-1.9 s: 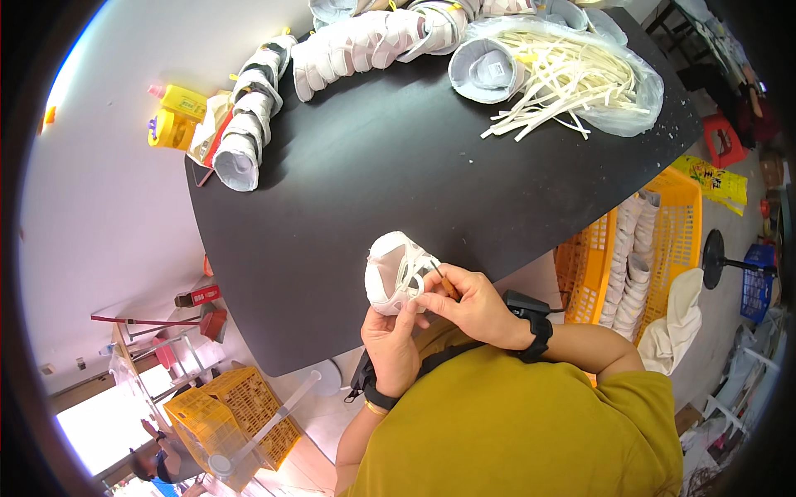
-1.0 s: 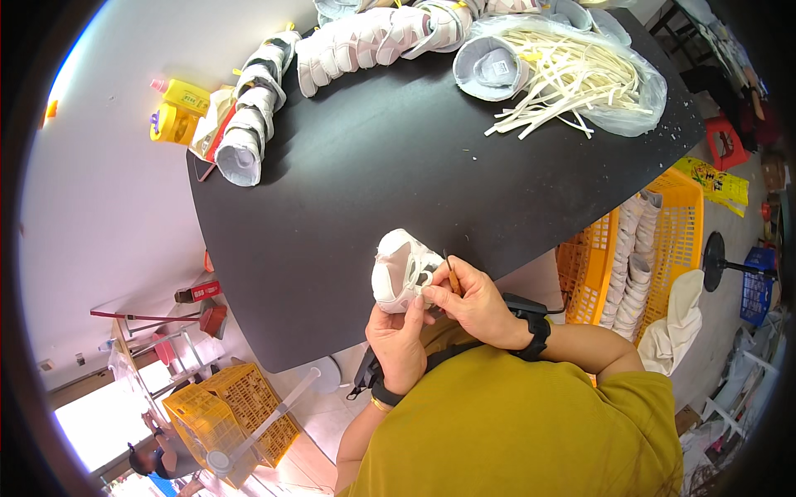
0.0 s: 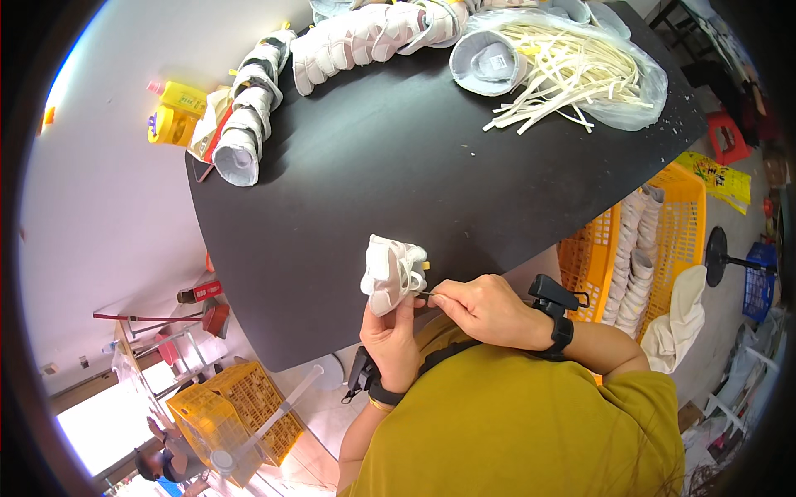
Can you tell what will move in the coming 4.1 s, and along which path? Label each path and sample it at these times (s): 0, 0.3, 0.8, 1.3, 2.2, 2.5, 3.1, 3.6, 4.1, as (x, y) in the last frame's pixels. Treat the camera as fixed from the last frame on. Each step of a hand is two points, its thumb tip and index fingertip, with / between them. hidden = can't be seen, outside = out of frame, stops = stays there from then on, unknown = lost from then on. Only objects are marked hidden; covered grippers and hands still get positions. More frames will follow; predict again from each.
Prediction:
white and pink shoe upper: (393, 273) (390, 270) (390, 271) (394, 271) (388, 267) (400, 275) (389, 304) (395, 302) (400, 307)
wooden-handled lacing hook: (427, 294) (421, 293) (428, 290) (437, 288) (438, 281) (438, 279) (422, 291) (427, 296) (429, 297)
left hand: (407, 297)/(399, 283) (402, 294)/(397, 282) (396, 295)/(399, 289) (397, 301)/(396, 284) (378, 287)/(383, 275) (403, 302)/(405, 284) (369, 343)/(372, 321) (393, 318)/(385, 296) (395, 320)/(395, 300)
right hand: (441, 300)/(438, 302) (431, 293)/(431, 315) (415, 291)/(418, 310) (429, 291)/(417, 286) (436, 277)/(438, 272) (423, 285)/(422, 288) (408, 301)/(408, 307) (414, 306)/(422, 307) (414, 308)/(421, 309)

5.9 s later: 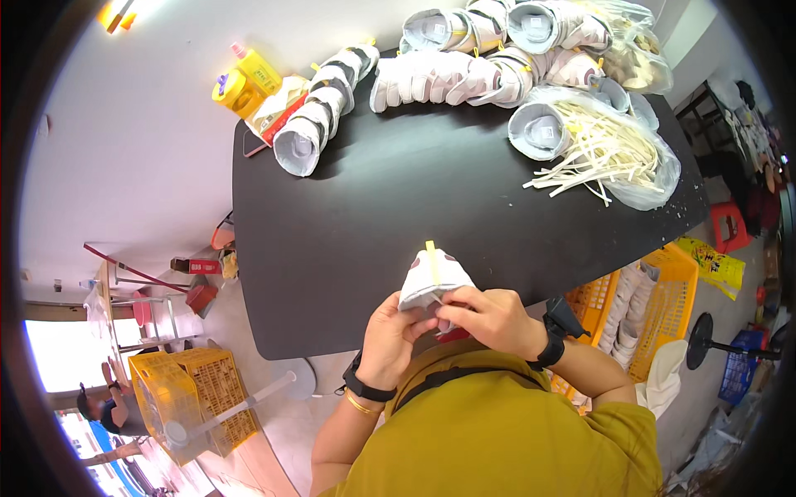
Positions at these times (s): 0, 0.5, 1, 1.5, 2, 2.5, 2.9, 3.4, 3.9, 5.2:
white and pink shoe upper: (433, 283) (426, 283) (427, 285) (426, 286) (422, 289) (421, 288) (416, 287) (421, 288) (438, 281) (428, 276)
left hand: (417, 308)/(423, 292) (406, 293)/(423, 283) (406, 290)/(423, 283) (417, 292)/(428, 290) (420, 294)/(422, 293) (415, 286)/(418, 284) (406, 282)/(412, 271) (400, 288)/(410, 284) (428, 287)/(426, 272) (433, 291)/(426, 271)
right hand: (456, 317)/(445, 295) (450, 298)/(451, 294) (452, 296)/(454, 290) (443, 286)/(437, 273) (437, 293)/(433, 282) (436, 280)/(428, 272) (430, 275)/(422, 270) (438, 301)/(430, 293) (454, 286)/(460, 249) (461, 305)/(454, 289)

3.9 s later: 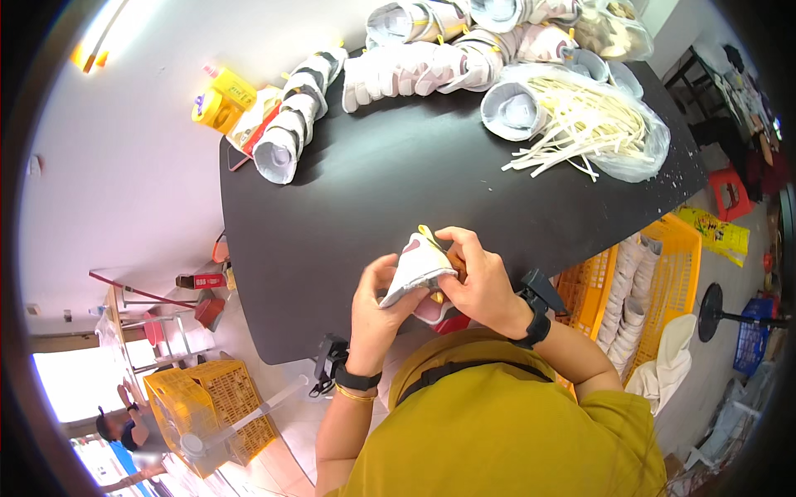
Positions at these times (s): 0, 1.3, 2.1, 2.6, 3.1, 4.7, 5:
left hand: (413, 281)/(410, 266) (418, 285)/(411, 264) (413, 294)/(411, 271) (416, 289)/(410, 270) (425, 288)/(420, 272) (420, 287)/(418, 282) (419, 285)/(418, 278)
right hand: (438, 278)/(440, 239) (448, 296)/(439, 280) (443, 279)/(427, 261) (435, 289)/(424, 270) (439, 286)/(431, 272) (438, 297)/(433, 279) (438, 288)/(433, 271)

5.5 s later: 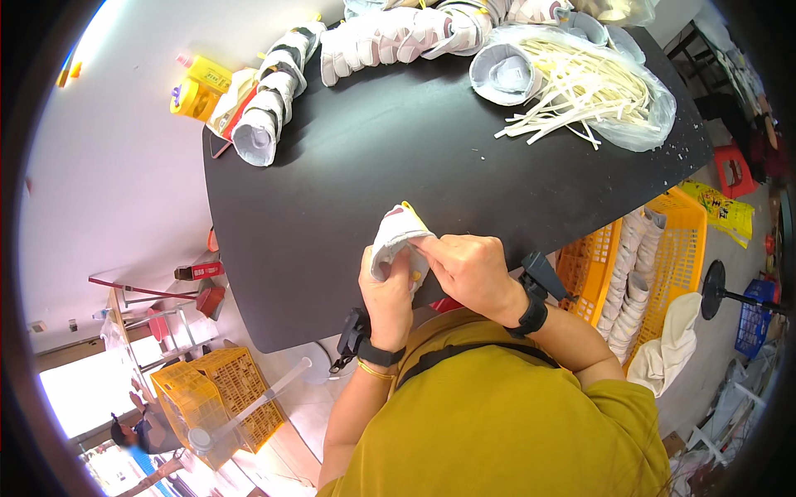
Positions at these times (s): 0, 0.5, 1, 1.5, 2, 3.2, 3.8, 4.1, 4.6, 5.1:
white and pink shoe upper: (399, 242) (400, 243) (398, 253) (423, 279) (421, 300) (280, 153) (263, 155) stops
white and pink shoe upper: (505, 75) (505, 75) (505, 75) (505, 75) (505, 75) (505, 75) (419, 202) (428, 260) (404, 255) (407, 258)
left hand: (402, 250)/(399, 241) (402, 252)/(400, 239) (373, 253)/(386, 234) (378, 296)/(377, 267) (386, 291)/(392, 283) (265, 156)/(263, 158) (361, 218)/(373, 199) (402, 252)/(410, 265) (385, 254)/(397, 250) (389, 259)/(401, 255)
right hand: (430, 253)/(417, 242) (432, 257)/(415, 242) (461, 274)/(454, 262) (459, 278)/(455, 266) (452, 308)/(425, 289) (450, 181)/(450, 173) (457, 175)/(446, 180) (444, 264)/(432, 214) (453, 217)/(435, 171) (519, 149)/(520, 144)

